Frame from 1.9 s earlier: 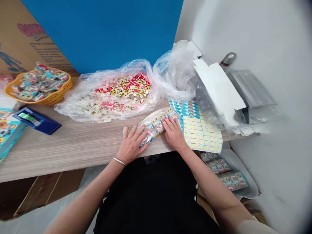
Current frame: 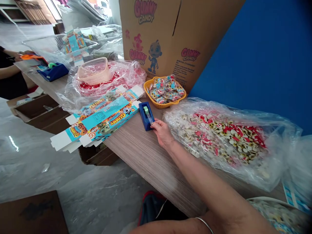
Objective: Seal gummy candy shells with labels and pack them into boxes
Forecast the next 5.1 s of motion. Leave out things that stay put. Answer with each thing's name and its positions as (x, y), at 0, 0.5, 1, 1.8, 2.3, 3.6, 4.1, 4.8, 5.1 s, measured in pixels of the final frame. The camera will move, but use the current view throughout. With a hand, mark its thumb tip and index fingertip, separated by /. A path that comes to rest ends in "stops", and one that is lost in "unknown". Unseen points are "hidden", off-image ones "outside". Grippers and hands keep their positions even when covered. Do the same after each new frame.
clear plastic box of gummy candies: hidden hidden hidden outside outside (283, 231) (274, 228) (246, 209) (243, 198)
right hand: (152, 123)/(153, 125) (153, 128)/(152, 130) (164, 139)/(166, 141) outside outside outside outside/(306, 219) (221, 232)/(218, 227) outside

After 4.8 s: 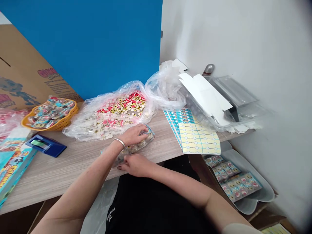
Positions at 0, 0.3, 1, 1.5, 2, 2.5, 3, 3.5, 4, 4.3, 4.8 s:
left hand: (146, 135)/(149, 133) (147, 148)/(150, 135) (144, 144)/(149, 134) stops
right hand: (119, 168)/(126, 166) (131, 169)/(134, 168) (151, 142)/(148, 138) (154, 142)/(148, 139) (154, 143)/(148, 140) (153, 143)/(149, 139) (154, 143)/(152, 142) (155, 142)/(154, 142) (153, 142)/(153, 142) (155, 144)/(154, 142) (152, 143)/(152, 141)

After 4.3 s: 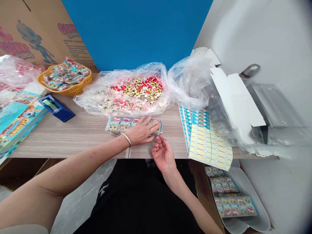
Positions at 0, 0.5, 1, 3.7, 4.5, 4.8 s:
right hand: (162, 139)/(162, 136) (159, 137)/(160, 135) (162, 137)/(162, 138) (89, 105)/(92, 105) (165, 125)/(168, 127) (162, 126)/(165, 128)

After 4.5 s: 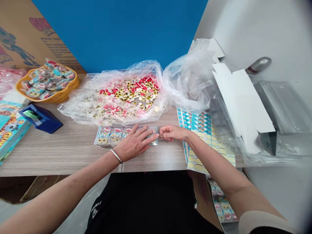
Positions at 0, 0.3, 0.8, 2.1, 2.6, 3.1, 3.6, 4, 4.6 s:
clear plastic box of gummy candies: (126, 136) (126, 136) (126, 136) (125, 138) (138, 138) (141, 141) stops
left hand: (148, 145)/(157, 136) (149, 145)/(157, 136) (149, 145)/(157, 136) (142, 147)/(151, 136) (147, 149)/(148, 134) (150, 148)/(153, 134) (151, 149)/(152, 133) (149, 149)/(151, 134) (147, 148)/(154, 135)
right hand: (159, 137)/(164, 138) (157, 137)/(161, 138) (157, 140)/(160, 138) (151, 145)/(150, 137) (166, 138)/(163, 130) (166, 147)/(167, 139) (166, 142)/(166, 141) (156, 147)/(154, 145) (153, 147)/(154, 148)

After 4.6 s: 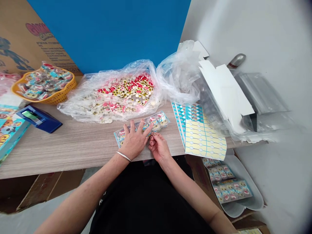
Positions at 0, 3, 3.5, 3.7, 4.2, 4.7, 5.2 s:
clear plastic box of gummy candies: (141, 129) hidden (129, 135) (138, 130) (141, 130) stops

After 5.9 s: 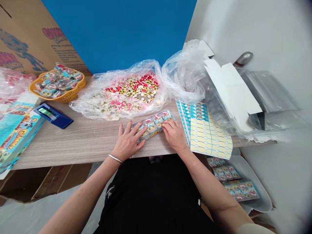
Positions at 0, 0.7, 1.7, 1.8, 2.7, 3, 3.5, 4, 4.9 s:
clear plastic box of gummy candies: (150, 128) (162, 122) stops
left hand: (143, 140)/(146, 128) (164, 134)/(164, 122) (159, 137)/(163, 123) (159, 137)/(162, 123) (157, 137)/(167, 128) (161, 139)/(166, 128) (160, 136)/(165, 125) stops
right hand: (163, 128)/(160, 126) (173, 127)/(172, 125) (165, 131)/(167, 134) (165, 131)/(167, 135) (166, 134)/(169, 133) (169, 132)/(167, 130) (170, 127)/(170, 128) (167, 129)/(169, 132) (167, 128)/(168, 131)

